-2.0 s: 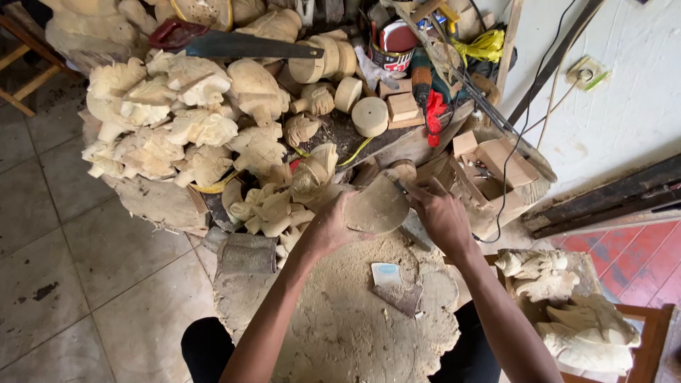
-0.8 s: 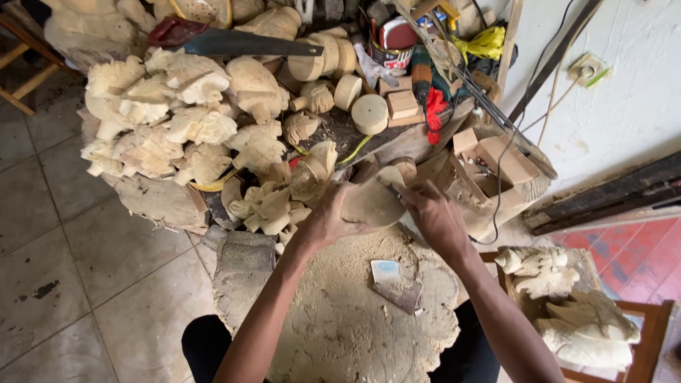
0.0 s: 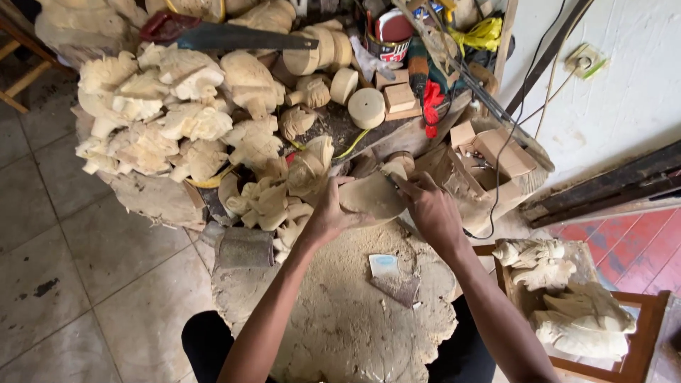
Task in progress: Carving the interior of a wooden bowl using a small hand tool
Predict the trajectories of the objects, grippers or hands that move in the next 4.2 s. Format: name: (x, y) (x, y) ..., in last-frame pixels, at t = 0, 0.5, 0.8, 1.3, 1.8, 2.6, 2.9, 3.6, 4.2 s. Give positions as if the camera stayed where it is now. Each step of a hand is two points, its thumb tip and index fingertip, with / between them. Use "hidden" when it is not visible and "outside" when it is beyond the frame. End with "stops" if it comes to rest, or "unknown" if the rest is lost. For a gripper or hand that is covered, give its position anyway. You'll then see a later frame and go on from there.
small corded rotary carving tool: (400, 188) (399, 194) (390, 203) (391, 201) (387, 202) (395, 196) (409, 185) (387, 197) (376, 210)
right hand: (396, 196)/(391, 184) (396, 198)/(391, 187) (388, 209)/(382, 201) (388, 205)/(379, 191) (384, 202)/(374, 190) (394, 199)/(382, 186) (404, 187)/(407, 188) (385, 200)/(373, 187) (374, 211)/(364, 205)

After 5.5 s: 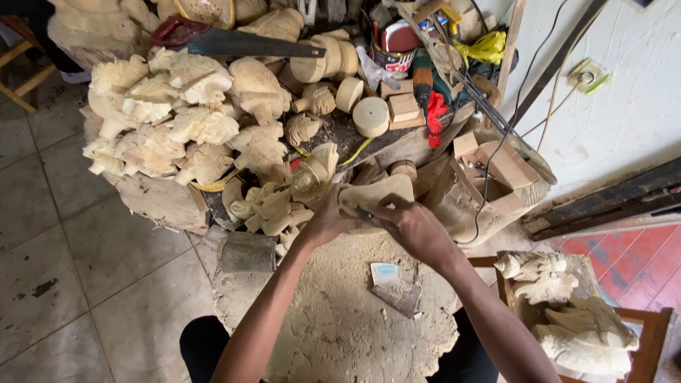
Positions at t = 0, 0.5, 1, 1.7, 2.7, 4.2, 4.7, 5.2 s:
curved wooden bowl piece: (375, 199) (373, 202) (374, 205) (371, 211) stops
small corded rotary carving tool: (378, 219) (381, 218) (393, 212) (394, 197) (388, 194) (390, 194) (392, 193) (397, 199)
left hand: (373, 225)/(358, 192) (377, 228)/(360, 189) (370, 225)/(356, 191) (364, 229)/(358, 192) (363, 225)/(359, 190) (361, 225)/(356, 192) (362, 227)/(355, 192) (357, 221)/(355, 195)
right hand: (375, 220)/(362, 212) (385, 222)/(370, 215) (395, 223)/(382, 217) (384, 204)/(376, 197) (372, 200)/(359, 193) (375, 205)/(354, 194) (378, 204)/(360, 196) (378, 210)/(364, 202)

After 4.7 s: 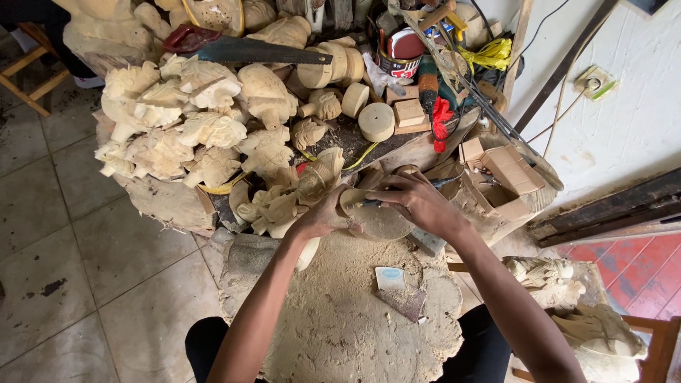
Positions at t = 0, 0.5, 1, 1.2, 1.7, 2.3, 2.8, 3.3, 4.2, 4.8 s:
small corded rotary carving tool: (398, 196) (403, 201) (410, 208) (410, 208) (421, 200) (418, 204) (414, 201) (412, 204) (418, 213) (412, 205)
left hand: (368, 229)/(362, 195) (363, 223)/(361, 197) (371, 237)/(365, 198) (367, 230)/(361, 196) (363, 228)/(356, 194) (365, 229)/(358, 192) (369, 229)/(362, 194) (368, 234)/(361, 198) (371, 235)/(364, 198) (345, 198)/(350, 180)
right hand: (384, 207)/(367, 198) (384, 212)/(370, 204) (391, 212)/(378, 205) (389, 212)/(380, 207) (403, 206)/(389, 190) (399, 209)/(390, 201) (390, 206)/(379, 196) (394, 212)/(381, 203) (394, 213)/(379, 205) (391, 208)/(381, 201)

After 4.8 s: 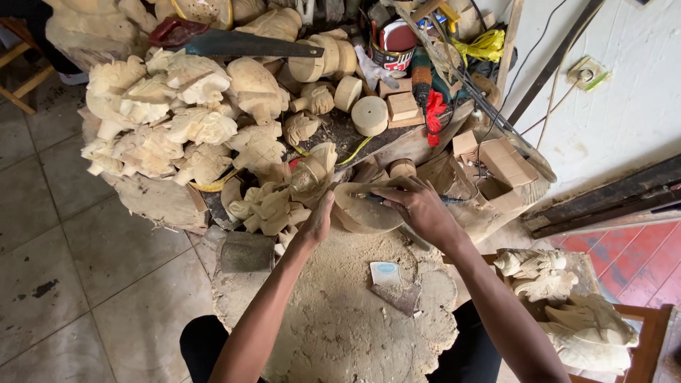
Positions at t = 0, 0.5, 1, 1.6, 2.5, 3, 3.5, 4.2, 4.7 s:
left hand: (339, 195)/(344, 177) (344, 180)/(345, 174) (334, 188)/(345, 182) (387, 235)/(351, 186) (376, 217)/(351, 171) (373, 219)/(351, 175) stops

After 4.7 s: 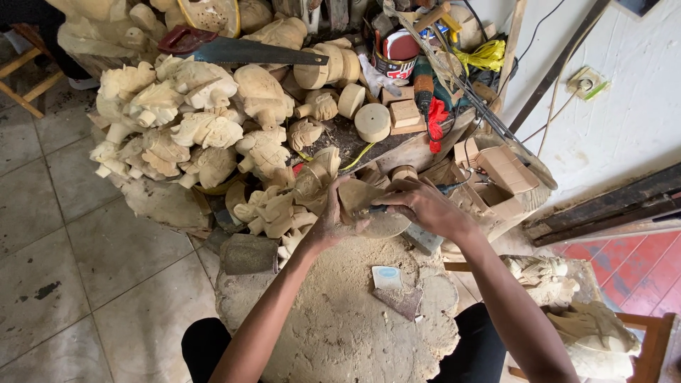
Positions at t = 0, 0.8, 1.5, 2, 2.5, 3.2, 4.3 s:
small corded rotary carving tool: (409, 200) (417, 196) (425, 205) (417, 195) (414, 192) (406, 198) (405, 200)
left hand: (370, 223)/(350, 177) (371, 221)/(350, 175) (370, 223)/(348, 175) (373, 224)/(352, 176) (370, 223)/(349, 177) (376, 228)/(353, 178) (344, 191)/(348, 177)
right hand: (386, 214)/(373, 207) (394, 209)/(384, 203) (398, 212)/(392, 205) (393, 200)/(383, 192) (392, 200)/(384, 191) (384, 212)/(370, 204) (380, 214)/(369, 205)

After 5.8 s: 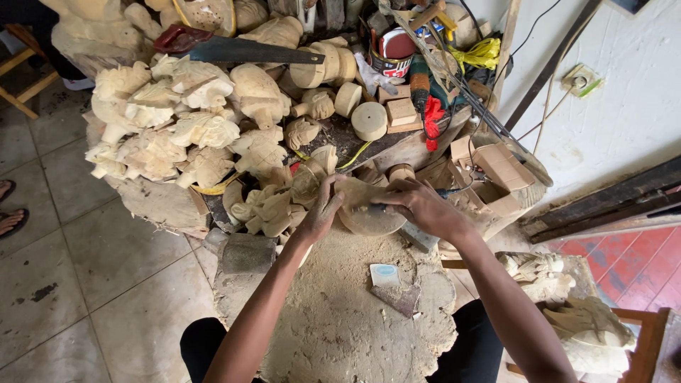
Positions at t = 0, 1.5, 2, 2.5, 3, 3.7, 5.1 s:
small corded rotary carving tool: (409, 200) (421, 202) (415, 207) (420, 211) (420, 208) (405, 204) (416, 207)
right hand: (387, 216)/(372, 208) (395, 209)/(383, 203) (390, 219)/(377, 210) (400, 222)/(387, 214) (395, 215)/(386, 208) (386, 217)/(371, 210) (394, 225)/(376, 217)

